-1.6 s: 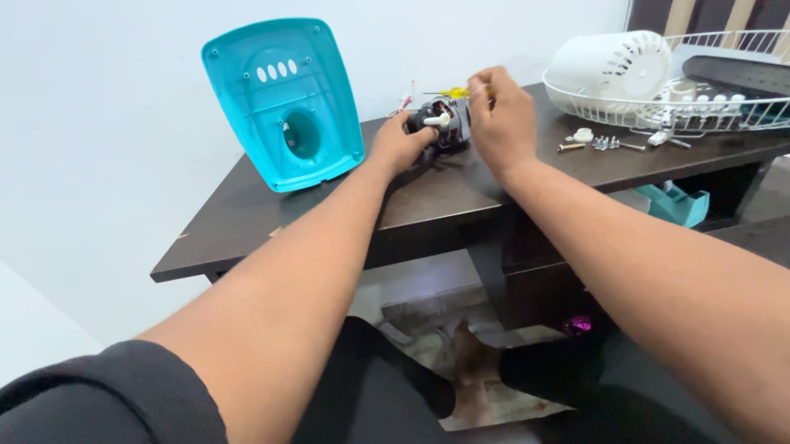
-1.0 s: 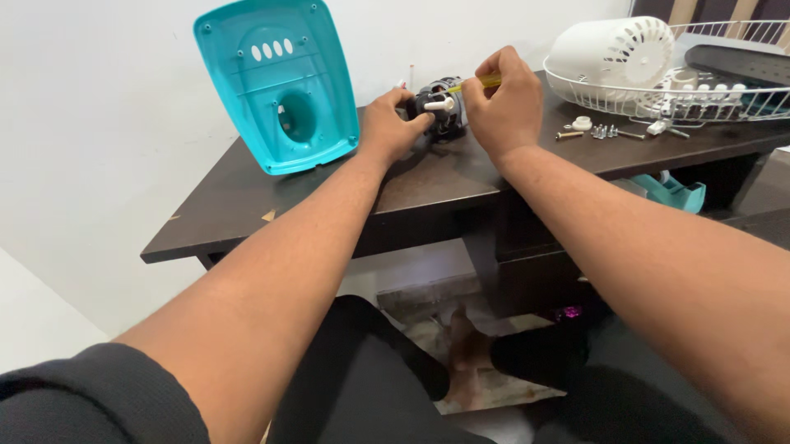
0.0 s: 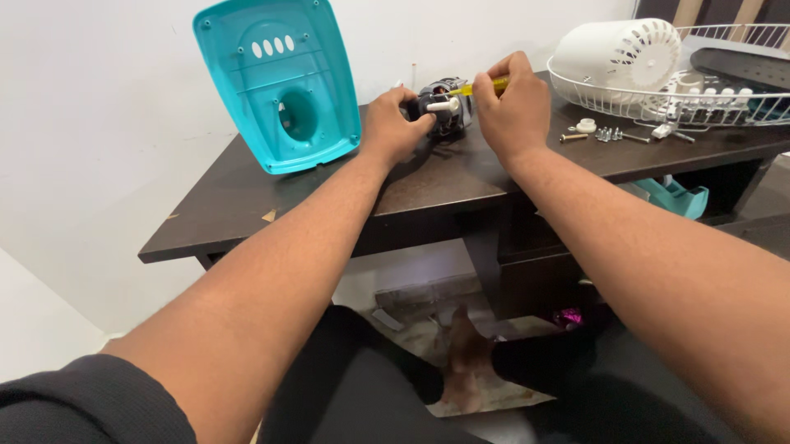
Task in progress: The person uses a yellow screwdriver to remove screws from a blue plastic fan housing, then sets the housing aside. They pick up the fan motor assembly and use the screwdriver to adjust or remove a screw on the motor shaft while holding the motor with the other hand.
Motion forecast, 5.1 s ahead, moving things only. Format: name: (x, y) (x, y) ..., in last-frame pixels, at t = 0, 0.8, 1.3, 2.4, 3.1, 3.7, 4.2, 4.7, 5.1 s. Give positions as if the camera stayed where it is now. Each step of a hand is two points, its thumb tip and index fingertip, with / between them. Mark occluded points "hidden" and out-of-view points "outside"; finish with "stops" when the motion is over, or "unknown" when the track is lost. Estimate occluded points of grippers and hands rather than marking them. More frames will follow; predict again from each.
right hand: (479, 71)/(493, 77) (476, 78)/(491, 99) (480, 88)/(490, 88) (476, 78)/(491, 100) (480, 84)/(490, 103) (483, 84)/(497, 92) (485, 76)/(492, 78) (486, 63)/(488, 104) (479, 87)/(485, 94)

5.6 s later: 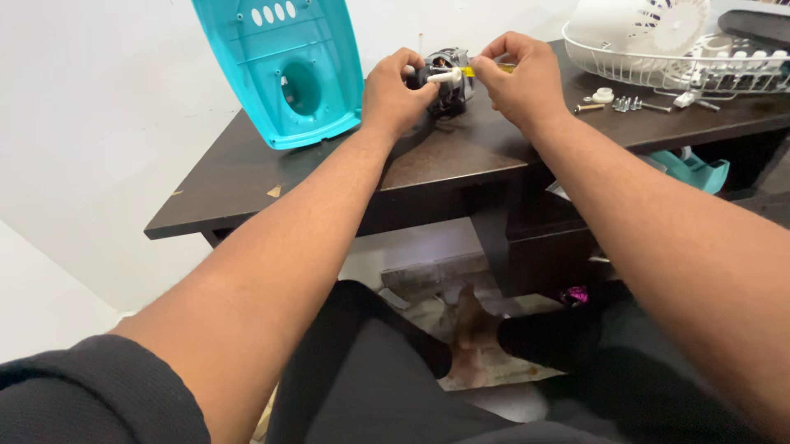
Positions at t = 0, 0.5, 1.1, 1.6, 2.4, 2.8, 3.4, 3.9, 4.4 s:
fan motor assembly: (446, 81) (443, 80) (448, 81) (451, 85) (460, 83) (462, 79) (459, 73) (455, 74) (454, 79)
yellow screwdriver: (473, 70) (472, 68) (486, 51) (496, 39) (478, 50) (487, 43) (490, 57) (483, 66) (489, 57)
left hand: (433, 84)/(419, 71) (429, 88)/(418, 69) (435, 96)/(426, 70) (440, 95)/(421, 56) (452, 101)/(446, 59) (452, 99)/(448, 57) (451, 97)/(443, 60) (453, 95)/(447, 60) (446, 97)/(439, 62)
right hand: (475, 61)/(484, 69) (468, 61)/(481, 67) (480, 36)/(486, 43) (480, 35)/(485, 41) (486, 27)/(495, 35) (495, 21)/(507, 22) (474, 76)/(473, 89) (460, 83)/(468, 89) (483, 64)/(496, 71)

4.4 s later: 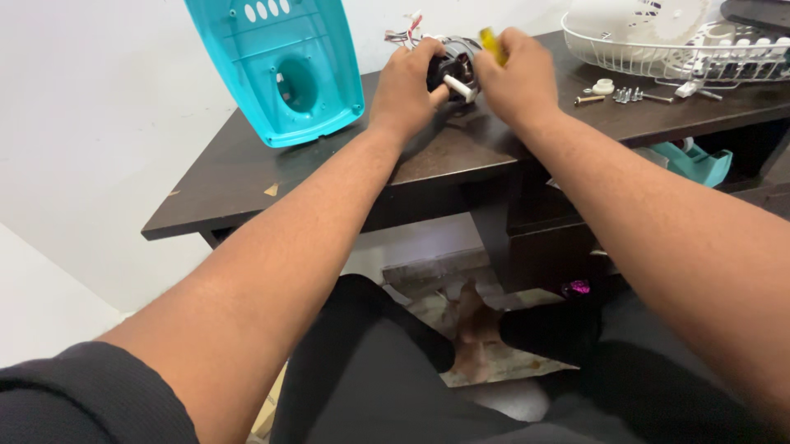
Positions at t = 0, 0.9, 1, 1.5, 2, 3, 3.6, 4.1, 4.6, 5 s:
yellow screwdriver: (491, 47) (534, 33) (538, 32) (532, 26) (538, 22) hidden hidden (542, 95) stops
left hand: (448, 88)/(440, 52) (439, 83)/(429, 54) (437, 84)/(429, 56) (435, 83)/(427, 56) (436, 84)/(427, 56) (435, 82)/(425, 57) stops
right hand: (485, 54)/(499, 61) (516, 30)/(529, 32) (522, 28)/(535, 33) (521, 23)/(537, 26) (525, 23)/(519, 19) (530, 71)/(540, 58) (513, 26)/(512, 16) (642, 83)/(643, 78) (635, 103)/(645, 99) (634, 133)/(646, 120)

